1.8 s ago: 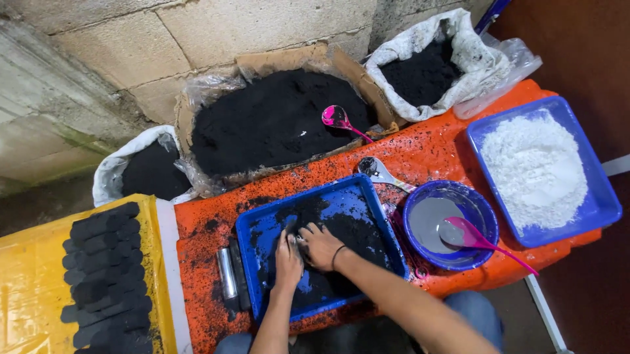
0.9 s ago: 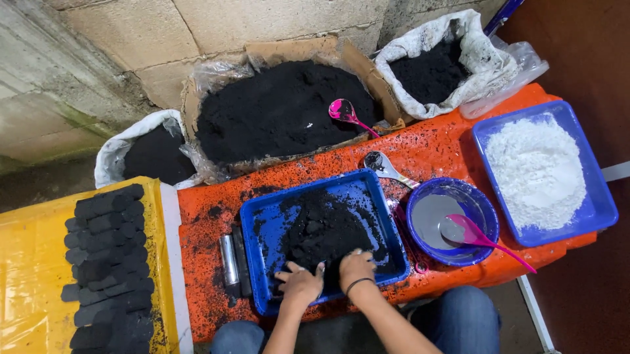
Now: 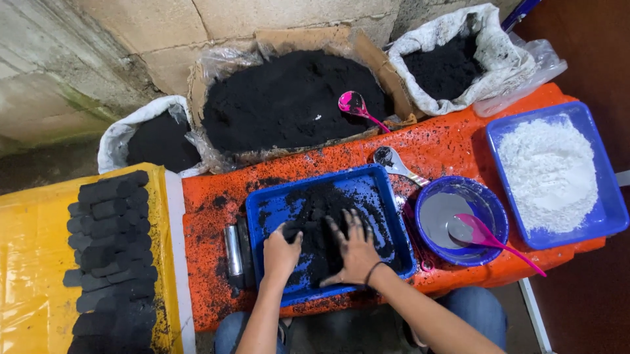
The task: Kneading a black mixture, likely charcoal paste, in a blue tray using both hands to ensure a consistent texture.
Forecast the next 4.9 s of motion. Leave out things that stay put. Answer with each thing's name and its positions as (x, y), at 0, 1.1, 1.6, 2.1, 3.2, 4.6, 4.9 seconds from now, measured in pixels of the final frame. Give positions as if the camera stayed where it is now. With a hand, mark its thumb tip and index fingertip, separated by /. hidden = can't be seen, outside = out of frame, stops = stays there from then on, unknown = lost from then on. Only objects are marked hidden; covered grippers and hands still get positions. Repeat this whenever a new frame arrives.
black charcoal paste: (319, 241) (323, 230) (320, 234) (324, 229) (328, 234) stops
left hand: (302, 231)/(294, 226) (297, 217)/(295, 209) (301, 217)/(297, 210) (297, 217)/(295, 208) (301, 213)/(295, 208) (319, 211)/(318, 196) (332, 222)/(324, 202)
right hand: (320, 284)/(329, 220) (313, 236)/(312, 221) (314, 220)/(309, 205) (325, 252)/(322, 217) (332, 217)/(345, 191) (321, 209)/(319, 194) (332, 232)/(332, 208)

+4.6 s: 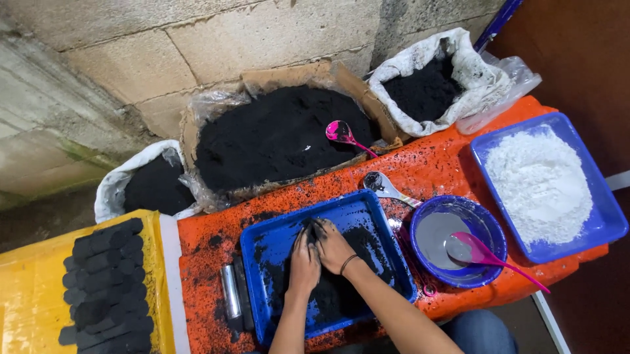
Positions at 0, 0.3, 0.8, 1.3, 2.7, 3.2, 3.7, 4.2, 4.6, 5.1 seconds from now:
left hand: (310, 242)/(309, 226) (326, 251)/(316, 231) (326, 250)/(313, 233) (322, 263)/(314, 241) (306, 244)/(306, 244) (306, 250)/(298, 230) (303, 247)/(311, 241) (296, 268)/(280, 257) (299, 249)/(300, 237) (299, 246)/(303, 234)
right hand: (313, 239)/(310, 224) (327, 261)/(325, 236) (327, 247)/(319, 222) (316, 252)/(312, 222) (320, 277)/(327, 249) (313, 306)/(310, 238) (315, 272)/(311, 251) (337, 287)/(336, 243) (307, 243)/(300, 232) (310, 285)/(307, 246)

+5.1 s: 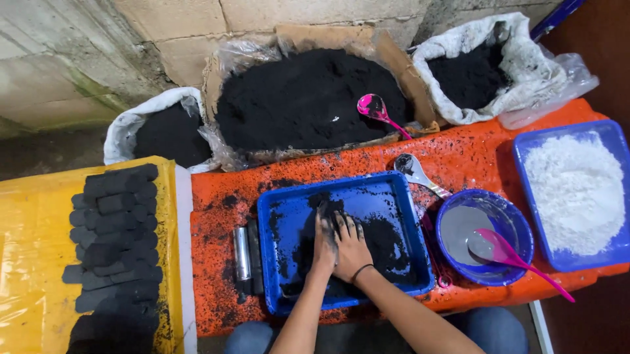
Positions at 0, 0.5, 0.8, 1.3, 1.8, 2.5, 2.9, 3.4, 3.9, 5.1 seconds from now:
left hand: (324, 218)/(326, 206) (318, 227)/(319, 212) (330, 231)/(326, 210) (331, 223)/(337, 214) (322, 212)/(325, 210) (326, 226)/(325, 212) (305, 220)/(304, 216) (309, 221)/(302, 211) (334, 222)/(335, 225) (301, 211)/(317, 213)
right hand: (326, 259)/(327, 220) (330, 246)/(329, 229) (343, 271)/(360, 214) (338, 254)/(337, 230) (333, 239)/(337, 228) (333, 258)/(328, 225) (321, 238)/(327, 225) (356, 227)/(352, 207) (341, 243)/(340, 233) (328, 286)/(321, 234)

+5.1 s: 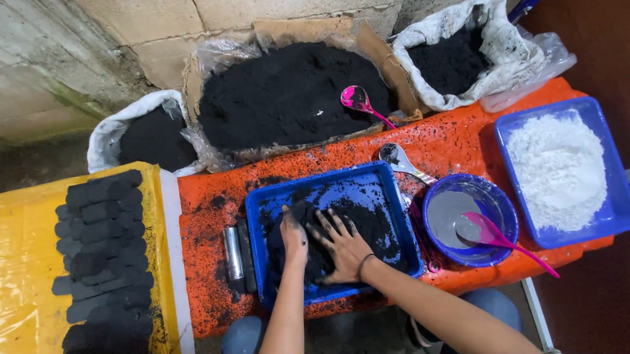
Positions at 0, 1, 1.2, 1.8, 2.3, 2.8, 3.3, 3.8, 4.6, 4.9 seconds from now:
black charcoal paste: (320, 246) (328, 237) (328, 243) (325, 242) (330, 235) (335, 235) (342, 235) (320, 236) (321, 232) (329, 240)
left hand: (287, 209)/(304, 209) (295, 210)/(292, 198) (309, 209)/(317, 195) (306, 208)/(317, 207) (311, 218)/(307, 204) (350, 223)/(338, 217) (349, 230)/(334, 206) (305, 216)/(300, 204) (286, 212)/(278, 209) (321, 211)/(323, 196)
right hand: (318, 281)/(309, 230) (334, 231)/(344, 199) (320, 218)/(318, 195) (315, 237)/(318, 221) (338, 244)/(334, 212) (355, 209)/(360, 210) (360, 219)/(360, 210) (307, 244)/(307, 217) (332, 256)/(331, 216) (326, 216)/(319, 199)

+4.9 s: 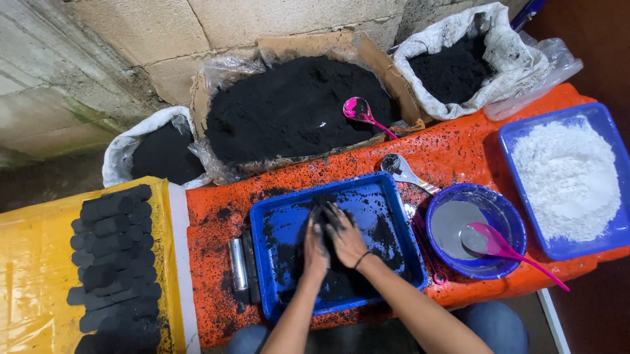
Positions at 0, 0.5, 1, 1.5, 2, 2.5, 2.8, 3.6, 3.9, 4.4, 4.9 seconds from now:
left hand: (322, 222)/(324, 207) (318, 217)/(320, 224) (305, 217)/(310, 215) (301, 227)/(301, 215) (298, 229)/(297, 225) (309, 231)/(309, 218) (309, 235)/(302, 221) (306, 234)/(299, 221) (316, 225)/(304, 213) (317, 232)/(312, 220) (309, 223)/(309, 219)
right hand: (328, 226)/(322, 210) (323, 286)/(327, 230) (319, 240)/(319, 224) (314, 233)/(318, 199) (314, 296)/(320, 239) (313, 246)/(310, 217) (311, 241)/(305, 220) (327, 239)/(325, 216) (326, 295)/(321, 231) (314, 238)/(317, 235) (330, 265)/(338, 221)

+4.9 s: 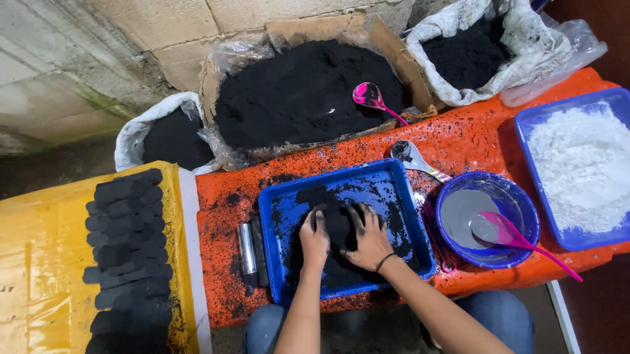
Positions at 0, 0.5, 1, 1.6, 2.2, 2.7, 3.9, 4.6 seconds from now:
black charcoal paste: (340, 236) (334, 236) (324, 227) (331, 233) (340, 241) (342, 236) (332, 241) (337, 243)
left hand: (317, 209)/(317, 205) (318, 218)/(310, 207) (303, 217)/(295, 209) (316, 216)/(315, 202) (328, 214)/(331, 224) (328, 207)/(304, 199) (310, 214)/(314, 200) (325, 230)/(314, 215)
right hand: (337, 251)/(346, 207) (321, 234)/(315, 216) (325, 244)/(324, 216) (320, 255)/(322, 205) (347, 240)/(351, 228) (352, 242)/(362, 206) (320, 274)/(311, 224) (328, 231)/(323, 214)

